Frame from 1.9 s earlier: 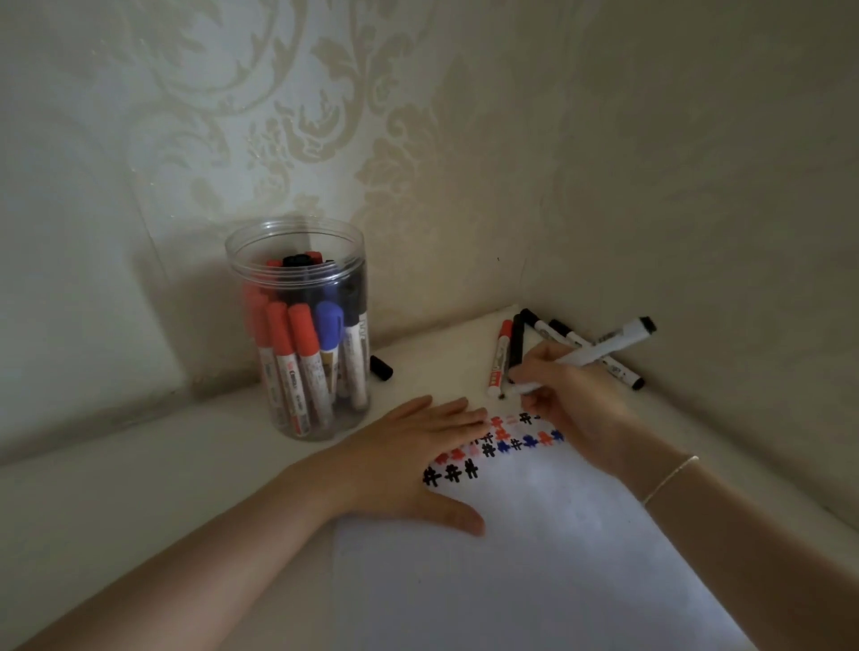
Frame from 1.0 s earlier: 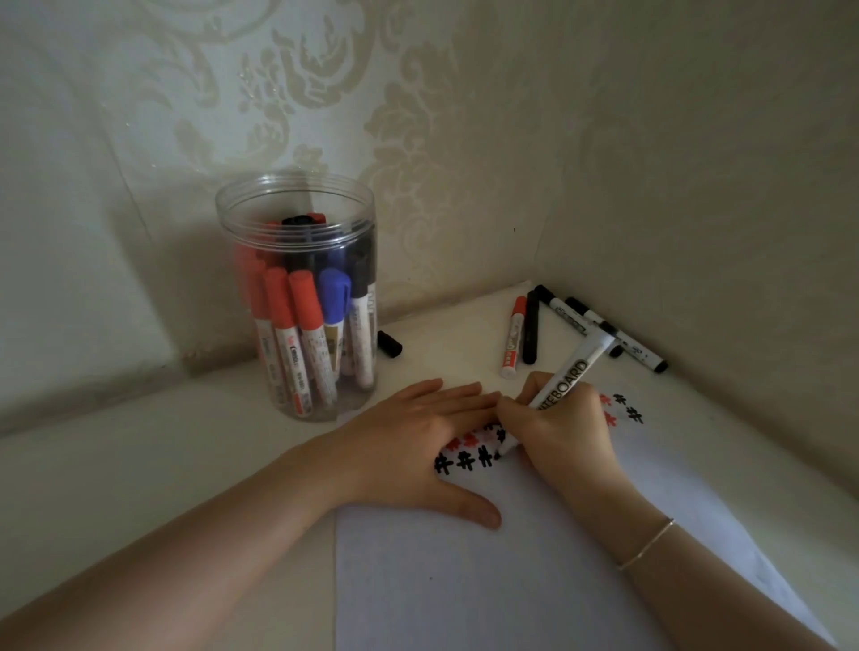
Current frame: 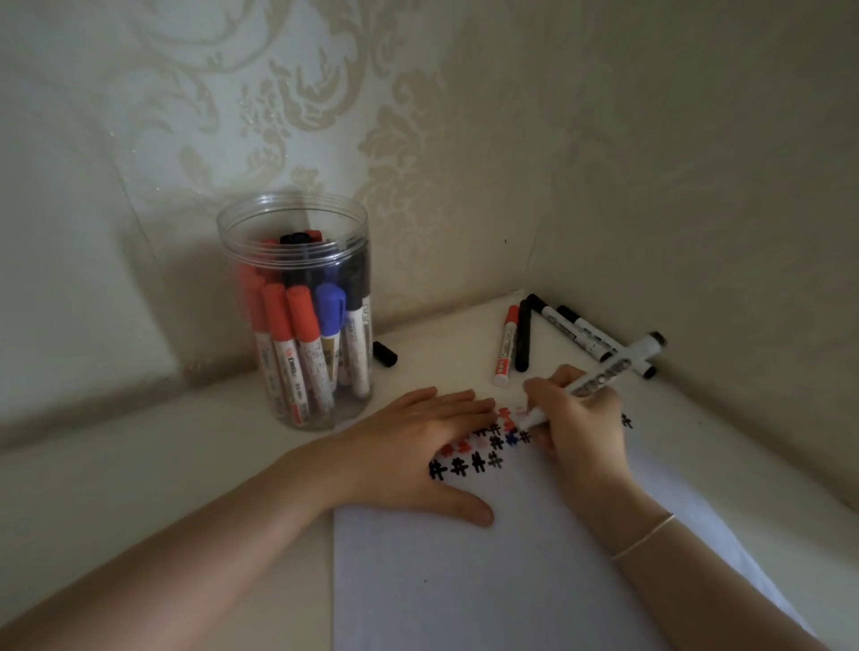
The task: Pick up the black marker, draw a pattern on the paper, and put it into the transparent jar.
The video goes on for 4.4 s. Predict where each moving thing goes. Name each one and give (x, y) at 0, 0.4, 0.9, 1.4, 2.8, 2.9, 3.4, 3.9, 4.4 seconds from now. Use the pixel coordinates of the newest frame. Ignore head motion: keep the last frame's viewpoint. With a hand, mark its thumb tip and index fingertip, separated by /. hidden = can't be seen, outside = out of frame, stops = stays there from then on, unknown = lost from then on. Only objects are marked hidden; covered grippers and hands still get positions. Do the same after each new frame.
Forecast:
white marker with black ends: (591, 383) (609, 384) (610, 376) (618, 380) (542, 386) (542, 383) (423, 119) (319, 183) (314, 192)
black marker cap: (384, 354) (411, 357) (449, 360) (492, 364) hidden hidden (320, 56) (291, 87) (284, 90)
left hand: (496, 505)/(505, 397) (400, 382)/(392, 378) (400, 366)/(394, 354) (514, 384)/(518, 369) (513, 356)/(492, 410) (506, 353)/(494, 405) (389, 44)/(375, 68) (325, 105)/(289, 115) (330, 142)/(309, 145)
right hand: (528, 387)/(545, 402) (551, 351)/(561, 362) (580, 350)/(581, 358) (587, 354)/(597, 370) (564, 353)/(583, 387) (558, 353)/(571, 385) (440, 101)/(435, 152) (359, 213)/(336, 211) (350, 225)/(354, 257)

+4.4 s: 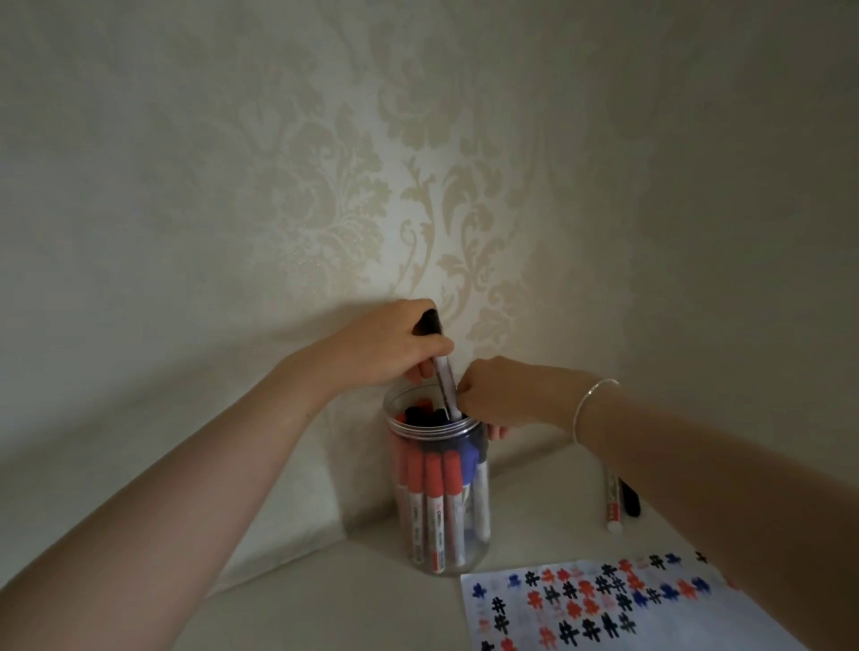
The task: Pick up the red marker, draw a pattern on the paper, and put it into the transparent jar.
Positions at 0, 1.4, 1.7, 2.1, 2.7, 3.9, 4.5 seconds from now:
red and white marker: (612, 494) hidden (606, 401) (641, 470) (699, 467) (682, 548) (687, 543)
left hand: (455, 346)/(439, 348) (609, 442)/(620, 389) (602, 430)/(600, 432) (640, 493)/(648, 515) (587, 499)/(602, 468) outside/(636, 549) outside/(636, 549)
right hand: (466, 396)/(471, 420) (597, 446)/(614, 446) (584, 405)/(603, 410) (597, 467)/(636, 483) (688, 447)/(707, 463) (636, 551)/(657, 563) (643, 550)/(665, 561)

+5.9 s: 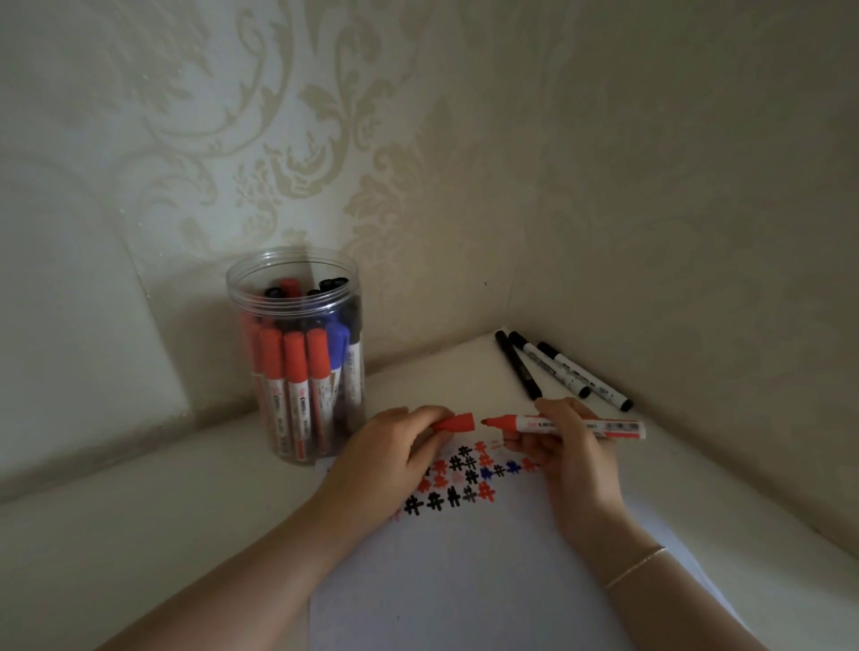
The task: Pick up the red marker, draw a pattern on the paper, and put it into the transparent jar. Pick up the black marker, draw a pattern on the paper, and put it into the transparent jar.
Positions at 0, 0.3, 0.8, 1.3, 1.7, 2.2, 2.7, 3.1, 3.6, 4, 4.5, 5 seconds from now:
red and white marker: (564, 427) (551, 430) (528, 433) (527, 430) (479, 290) (299, 187) (296, 229) (312, 288) hidden hidden hidden hidden
red marker cap: (455, 423) (464, 434) (470, 443) (475, 445) (420, 278) (285, 99) (294, 153) (309, 278) hidden hidden hidden hidden
all-black marker: (518, 365) (518, 365) (518, 365) (518, 365) (518, 365) (518, 365) (501, 335) (492, 356) (474, 317) (554, 306) (592, 302) (613, 383)
left hand: (456, 436)/(463, 412) (468, 446)/(475, 428) (482, 450)/(487, 434) (491, 453)/(491, 435) (447, 284)/(438, 273) (311, 120)/(287, 125) (315, 166)/(290, 178) (313, 297)/(323, 298) (394, 230)/(399, 220) (502, 343)/(506, 340) (489, 359)/(491, 364) (495, 415)/(499, 369)
right hand: (534, 403)/(534, 418) (520, 405)/(536, 429) (546, 377)/(503, 438) (530, 392)/(507, 437) (484, 260)/(491, 290) (286, 185)/(294, 182) (503, 367)/(505, 333) (508, 358)/(512, 347) (478, 323)/(475, 318) (492, 306)/(522, 323) (543, 301)/(556, 320) (564, 367)/(568, 381)

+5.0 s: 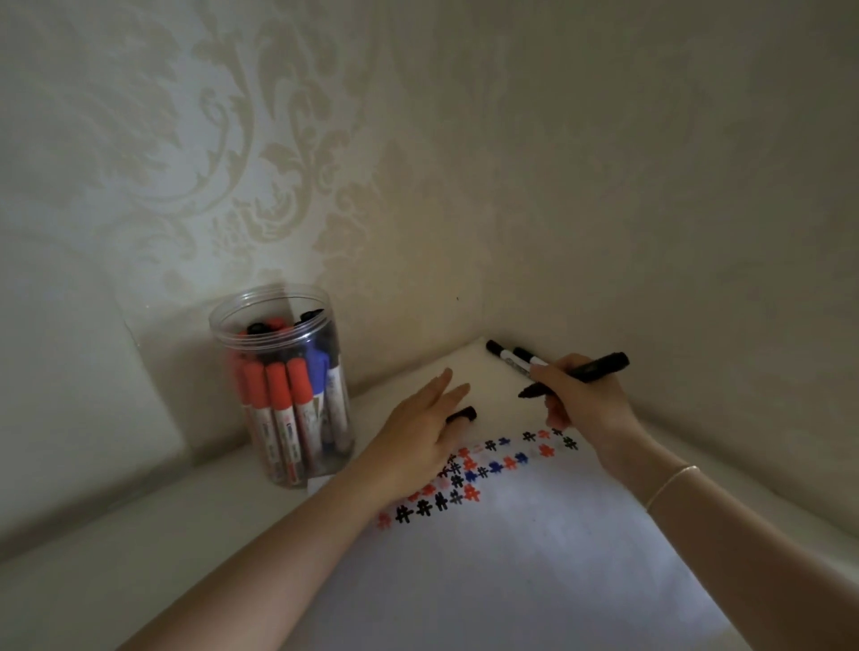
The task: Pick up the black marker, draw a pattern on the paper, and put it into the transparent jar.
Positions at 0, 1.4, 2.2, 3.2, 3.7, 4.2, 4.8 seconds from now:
all-black marker: (574, 376) (514, 421) (567, 412) (540, 415) (532, 419) (492, 432) (468, 339)
black marker cap: (462, 416) (472, 432) (472, 432) (481, 425) (477, 432) (444, 428) (415, 326)
left hand: (472, 418)/(474, 375) (463, 531)/(460, 436) (467, 531)/(465, 436) (492, 430)/(498, 410) (506, 419)/(506, 444) (465, 406)/(449, 460) (449, 315)/(437, 318)
right hand: (531, 366)/(537, 379) (490, 440)/(507, 450) (509, 390)/(526, 409) (549, 385)/(542, 416) (545, 366)/(548, 394) (507, 389)/(535, 430) (501, 322)/(510, 350)

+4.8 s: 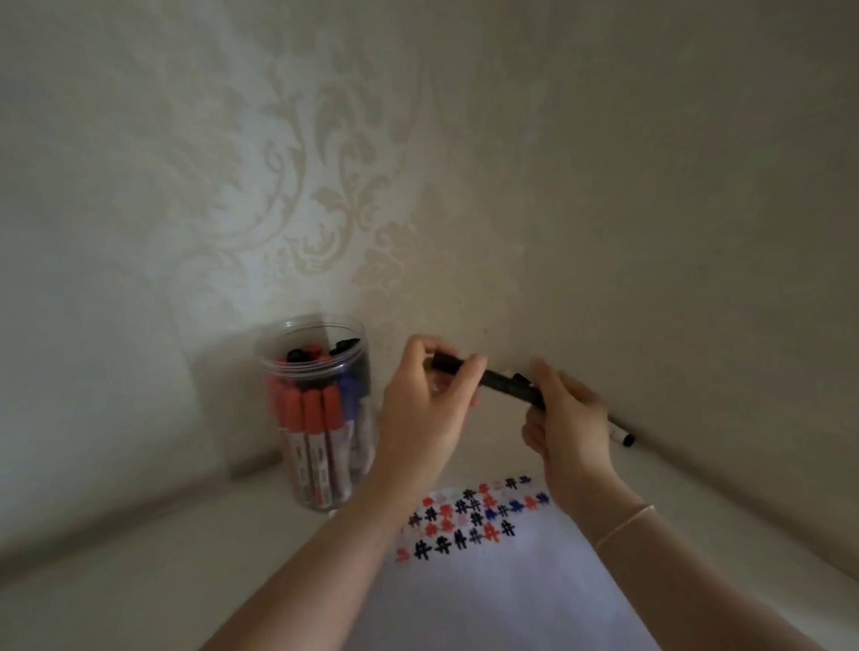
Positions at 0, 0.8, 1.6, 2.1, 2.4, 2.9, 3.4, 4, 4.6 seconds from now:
all-black marker: (499, 383) (322, 306) (331, 303) (315, 327) (328, 332) hidden hidden hidden hidden
black marker cap: (447, 364) (309, 261) (333, 255) (300, 289) (320, 294) hidden hidden hidden hidden
white marker with black ends: (544, 398) (534, 389) (465, 336) (369, 325) (374, 323) (371, 322) (472, 338) (512, 402) (572, 416)
black marker cap: (522, 382) (522, 381) (448, 305) (347, 283) (353, 279) (354, 277) hidden hidden (456, 446)
left hand: (480, 356)/(468, 358) (320, 274)/(335, 248) (347, 266)/(362, 230) (315, 303)/(326, 275) (340, 316)/(327, 279) (323, 343)/(313, 355) (448, 353)/(430, 361) (500, 410)/(511, 415) (466, 444)/(486, 409)
right hand: (531, 363)/(539, 392) (536, 402)/(529, 374) (466, 351)/(469, 345) (345, 344)/(350, 341) (354, 348)/(361, 342) (335, 317)/(353, 333) (495, 347)/(495, 301) (486, 398)/(508, 410) (542, 401)/(543, 415)

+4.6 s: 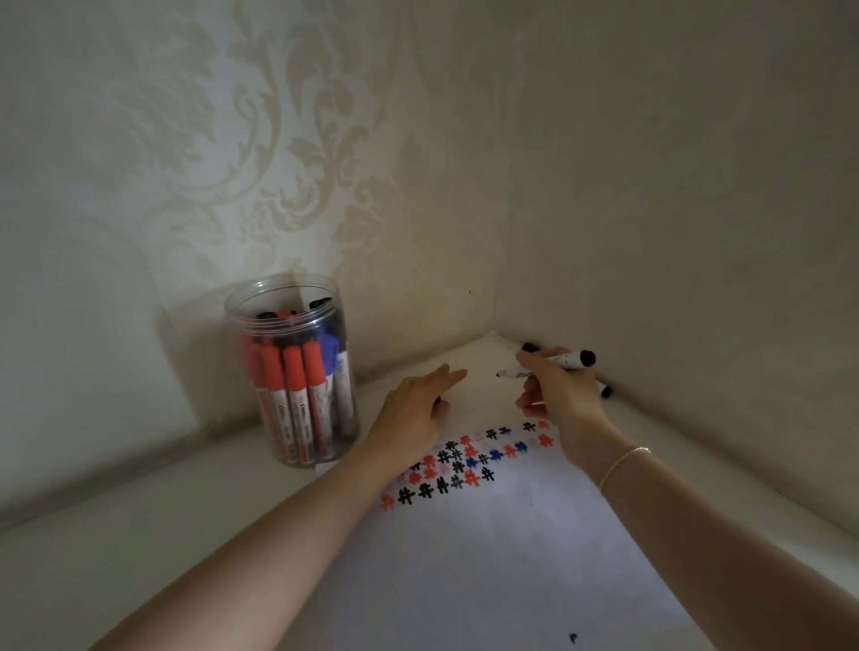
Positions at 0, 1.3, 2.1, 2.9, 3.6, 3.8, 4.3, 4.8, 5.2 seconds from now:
white marker with black ends: (548, 365) (535, 408) (535, 408) (534, 409) (566, 401) (559, 397) (567, 398) (542, 402) (511, 416)
black marker cap: (438, 400) (448, 380) (448, 380) (448, 380) (448, 380) (450, 380) (481, 396) (474, 412) (456, 399)
left hand: (447, 397)/(467, 364) (510, 510)/(493, 411) (510, 510)/(493, 411) (510, 511)/(491, 411) (437, 403)/(450, 370) (455, 386)/(449, 353) (494, 403)/(494, 385) (503, 402)/(509, 402) (486, 381)/(464, 425)
right hand: (520, 353)/(521, 366) (500, 423)/(517, 430) (498, 421)/(516, 435) (496, 421)/(513, 434) (506, 385)/(522, 404) (538, 374)/(521, 376) (555, 381)/(563, 392) (528, 379)/(543, 396) (543, 374)/(554, 412)

